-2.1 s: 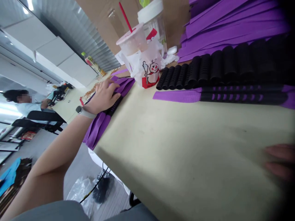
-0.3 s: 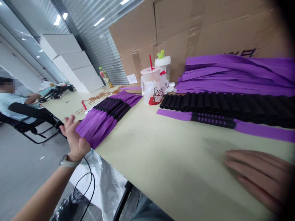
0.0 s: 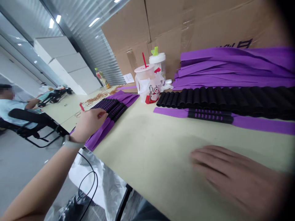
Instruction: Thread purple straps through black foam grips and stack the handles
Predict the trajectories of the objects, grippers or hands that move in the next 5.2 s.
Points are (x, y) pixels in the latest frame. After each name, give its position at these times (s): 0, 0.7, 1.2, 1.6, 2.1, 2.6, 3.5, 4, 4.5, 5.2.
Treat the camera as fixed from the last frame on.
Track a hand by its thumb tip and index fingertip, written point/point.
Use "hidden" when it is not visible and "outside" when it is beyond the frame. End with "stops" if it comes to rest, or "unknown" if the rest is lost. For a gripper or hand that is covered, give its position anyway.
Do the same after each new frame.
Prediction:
purple strap handle with black grip: (210, 117) (210, 117) (210, 117) (210, 117) (210, 117) (208, 116) (81, 78) (106, 105) stops
left hand: (107, 115)/(106, 115) (109, 120)/(106, 121) stops

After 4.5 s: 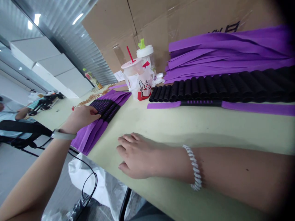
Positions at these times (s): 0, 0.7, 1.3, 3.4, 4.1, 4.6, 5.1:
left hand: (102, 114)/(97, 114) (98, 109)/(96, 110) (101, 113)/(99, 113) (49, 150)/(62, 135) unknown
right hand: (118, 165)/(120, 149) (116, 144)/(114, 137) (113, 111)/(113, 99) (109, 114)/(108, 102) (104, 101)/(101, 90) (219, 61)/(214, 56) (199, 68)/(201, 63)

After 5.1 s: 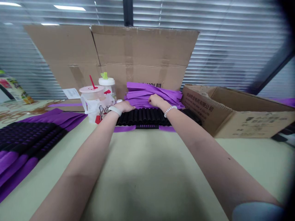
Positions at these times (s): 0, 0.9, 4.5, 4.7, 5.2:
plain purple strap: hidden (168, 92) (154, 124) (154, 123) (150, 130)
left hand: (137, 108)/(131, 110) (150, 81)/(144, 58) unknown
right hand: (147, 103)/(148, 100) (160, 54)/(158, 62) (166, 76)/(160, 74) (162, 70)/(157, 64) (168, 46)/(157, 70)

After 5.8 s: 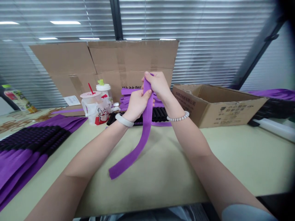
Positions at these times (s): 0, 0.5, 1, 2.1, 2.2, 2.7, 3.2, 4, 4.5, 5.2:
plain purple strap: (147, 128) (150, 135) (157, 125) (164, 118) (165, 127) (169, 136) (165, 146) (175, 149) (179, 147) (171, 146)
left hand: (152, 89)/(152, 97) (155, 119)/(151, 128) (146, 150)/(139, 160) unknown
right hand: (143, 69)/(141, 82) (156, 76)/(156, 84) (176, 74)/(174, 83) (211, 106)/(214, 110) (213, 120)/(218, 123) (165, 127)/(164, 126) (130, 144)/(139, 143) (191, 153)/(205, 151) (223, 145)/(240, 156) (158, 175)/(152, 149)

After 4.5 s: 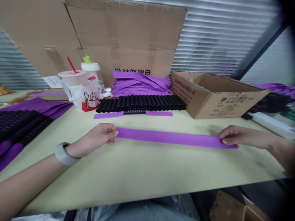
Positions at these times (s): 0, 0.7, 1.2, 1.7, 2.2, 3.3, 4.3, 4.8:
plain purple strap: (173, 138) (165, 136) (152, 140) (170, 139) (176, 136) (173, 137) (176, 133) (173, 131)
left hand: (121, 133)/(117, 134) (135, 167)/(141, 141) (109, 171)/(121, 147) (129, 150)/(139, 136) (130, 144)/(134, 141) (131, 145)/(131, 148) (128, 139)/(129, 141) (129, 142)/(130, 142)
right hand: (218, 137)/(231, 148) (149, 165)/(145, 139) (183, 154)/(176, 132) (195, 128)/(194, 124) (138, 143)/(136, 144) (138, 144)/(136, 147) (141, 139)/(143, 141) (137, 141)/(136, 142)

